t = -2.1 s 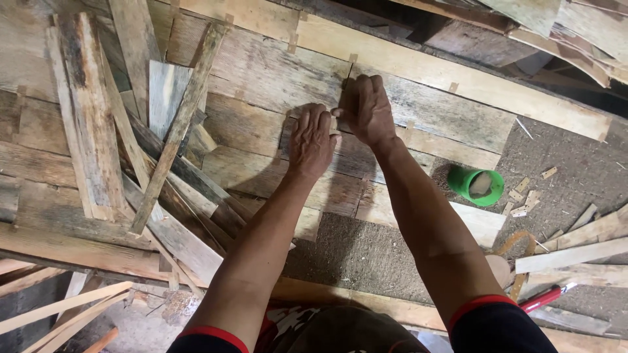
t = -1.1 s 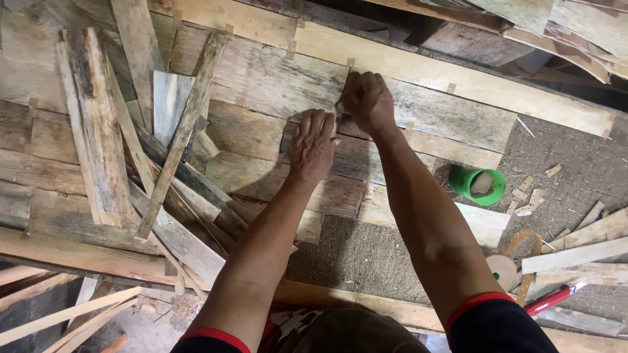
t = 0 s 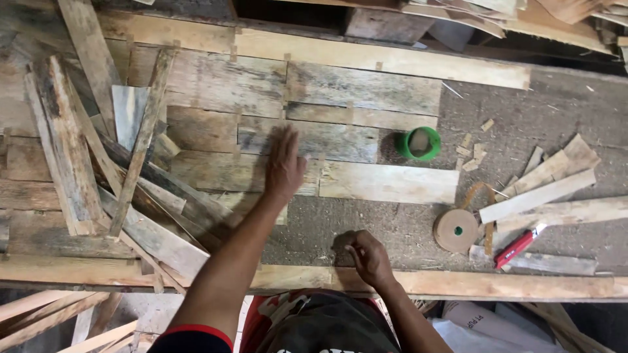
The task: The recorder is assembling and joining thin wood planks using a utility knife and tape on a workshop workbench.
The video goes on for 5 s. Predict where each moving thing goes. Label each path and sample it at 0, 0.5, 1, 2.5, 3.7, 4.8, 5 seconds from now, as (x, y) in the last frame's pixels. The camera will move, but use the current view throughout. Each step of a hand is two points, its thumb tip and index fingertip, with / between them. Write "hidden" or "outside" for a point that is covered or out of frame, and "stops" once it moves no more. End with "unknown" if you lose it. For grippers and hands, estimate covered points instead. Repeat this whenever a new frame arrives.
small brown tape piece: hidden hidden hidden (436, 174) (418, 140) (426, 144) (418, 141)
left hand: (304, 155)/(294, 128) (369, 242)/(365, 212) (381, 243)/(373, 210) (425, 172)/(425, 176) (416, 135)/(393, 128) (421, 142)/(412, 122) (414, 139)/(405, 125)
right hand: (349, 245)/(350, 242) (441, 210)/(435, 212) (485, 170)/(497, 169) (447, 183)/(447, 174) (425, 142)/(433, 141) (433, 144)/(443, 140) (439, 139)/(449, 131)

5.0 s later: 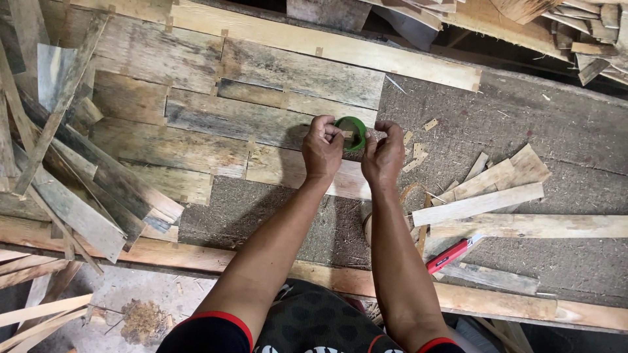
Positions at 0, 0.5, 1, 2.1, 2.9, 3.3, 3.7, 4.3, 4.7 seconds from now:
small brown tape piece: (347, 134) (345, 136) (338, 121) (336, 73) (330, 64) (330, 65) (329, 64) hidden hidden
left hand: (343, 132)/(334, 118) (339, 132)/(334, 117) (331, 122)/(330, 118) (323, 107)/(314, 74) (324, 96)/(323, 64) stops
right hand: (366, 133)/(375, 125) (353, 129)/(360, 129) (348, 123)/(354, 119) (342, 65)/(345, 68) (335, 50)/(338, 57) (333, 52)/(336, 61) (334, 55)/(335, 61) (321, 56)/(342, 50) (328, 58)/(345, 53)

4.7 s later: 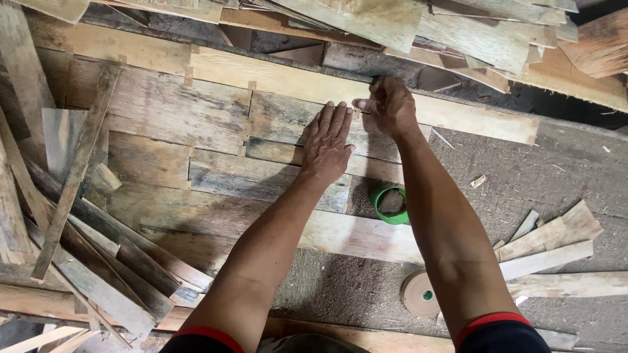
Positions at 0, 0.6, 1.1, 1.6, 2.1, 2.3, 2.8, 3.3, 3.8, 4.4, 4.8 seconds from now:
small brown tape piece: hidden hidden hidden hidden hidden hidden (456, 207) (411, 235) (396, 222) (383, 202) (387, 201)
left hand: (354, 145)/(350, 110) (355, 143)/(346, 99) (341, 145)/(344, 105) (342, 279)/(336, 284) (350, 328)/(342, 325) (352, 329)/(344, 326) (363, 299)/(362, 298) (410, 239)/(403, 227) (391, 221)/(385, 210) (377, 202)/(356, 187) (380, 196)/(363, 189)
right hand: (358, 102)/(376, 98) (356, 121)/(386, 81) (468, 214)/(466, 215) (465, 270)/(467, 273) (460, 211)/(460, 211) (451, 209)/(457, 208) (463, 214)/(461, 218) (421, 240)/(416, 237) (404, 231)/(407, 221) (394, 208)/(402, 206) (394, 208)/(402, 208)

